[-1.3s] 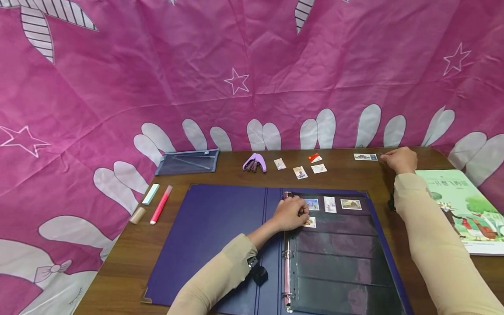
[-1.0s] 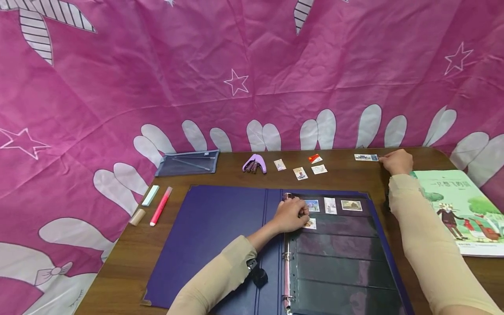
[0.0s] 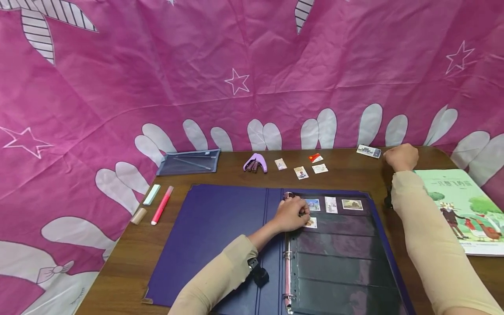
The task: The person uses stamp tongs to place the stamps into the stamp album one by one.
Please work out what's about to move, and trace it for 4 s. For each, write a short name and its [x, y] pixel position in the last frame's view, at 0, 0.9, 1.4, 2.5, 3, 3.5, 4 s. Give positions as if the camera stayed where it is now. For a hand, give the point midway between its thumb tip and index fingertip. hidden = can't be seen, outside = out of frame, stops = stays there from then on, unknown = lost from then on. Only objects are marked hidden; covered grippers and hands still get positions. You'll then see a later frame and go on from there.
metal stamp tongs: [383, 156] [368, 159] [352, 192] [349, 211] stops
wide stamp with building picture: [369, 151] [350, 158] [334, 193] [332, 216] [333, 219] stops
right hand: [389, 154] [370, 161] [353, 194] [350, 212] stops

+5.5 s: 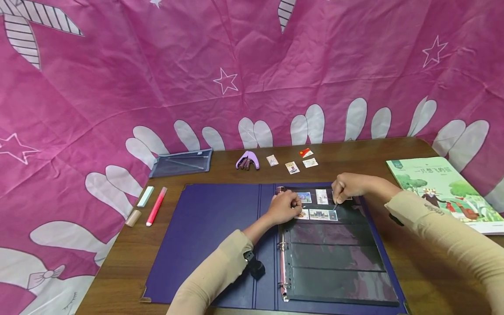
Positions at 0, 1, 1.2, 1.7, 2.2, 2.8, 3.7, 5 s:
metal stamp tongs: [336, 206] [326, 165] [322, 160] [319, 159] [320, 160] [344, 160] [358, 198] [358, 203]
white stamp with pale green picture: [310, 163] [310, 163] [310, 163] [310, 163] [310, 163] [332, 162] [346, 202] [349, 211]
left hand: [297, 209] [298, 209] [298, 210] [299, 210] [299, 209] [300, 210] [323, 209] [323, 208]
right hand: [336, 204] [327, 166] [324, 161] [320, 160] [321, 159] [346, 160] [359, 200] [360, 203]

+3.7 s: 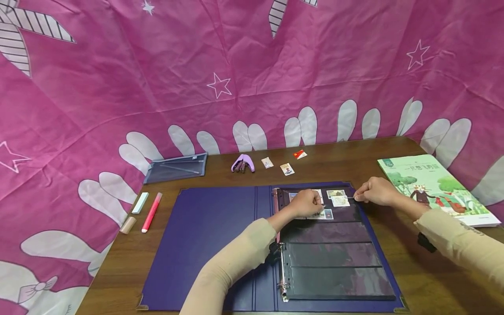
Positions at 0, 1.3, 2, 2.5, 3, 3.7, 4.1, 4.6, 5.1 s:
white stamp with pale green picture: [340, 200] [344, 209] [344, 209] [343, 209] [344, 207] [346, 209] stops

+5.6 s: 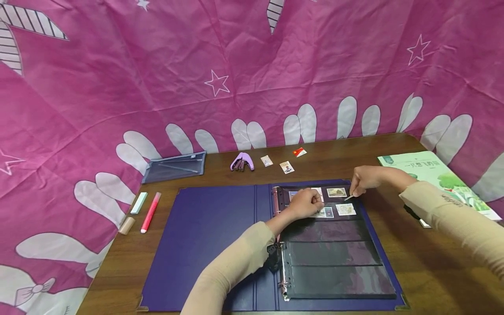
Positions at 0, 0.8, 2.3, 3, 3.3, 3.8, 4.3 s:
metal stamp tongs: [349, 197] [309, 170] [293, 163] [292, 158] [297, 169] [310, 196] [312, 207]
cream stamp with dark figure: [287, 167] [287, 167] [287, 167] [283, 165] [288, 176] [302, 205] [304, 216]
left hand: [319, 205] [302, 229] [300, 232] [301, 225] [298, 224] stops
right hand: [351, 196] [311, 171] [293, 163] [293, 161] [298, 170] [312, 197] [312, 209]

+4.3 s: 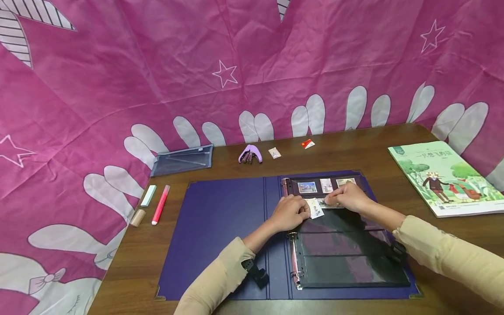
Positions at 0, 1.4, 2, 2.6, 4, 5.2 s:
metal stamp tongs: [323, 199] [327, 211] [322, 167] [292, 151] [280, 150] [327, 156]
cream stamp with dark figure: [315, 208] [316, 221] stops
pale pinkish upright stamp: [275, 152] [275, 152] [275, 152] [275, 152] [273, 155] [318, 163]
right hand: [323, 201] [329, 212] [324, 170] [291, 152] [280, 150] [330, 159]

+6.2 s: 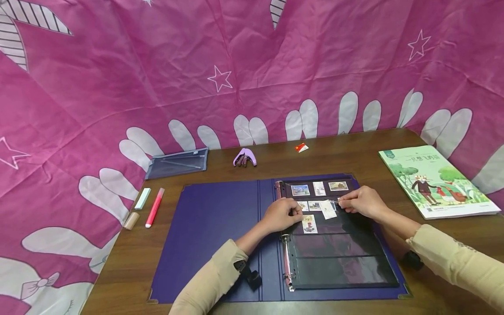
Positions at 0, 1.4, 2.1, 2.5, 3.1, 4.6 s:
metal stamp tongs: [335, 202] [337, 213] [336, 212] [335, 212] [335, 212] [309, 144]
pale pinkish upright stamp: [328, 209] [326, 219] [327, 220] [326, 220] [326, 222] [326, 225]
right hand: [337, 204] [338, 215] [339, 214] [337, 212] [339, 213] [309, 144]

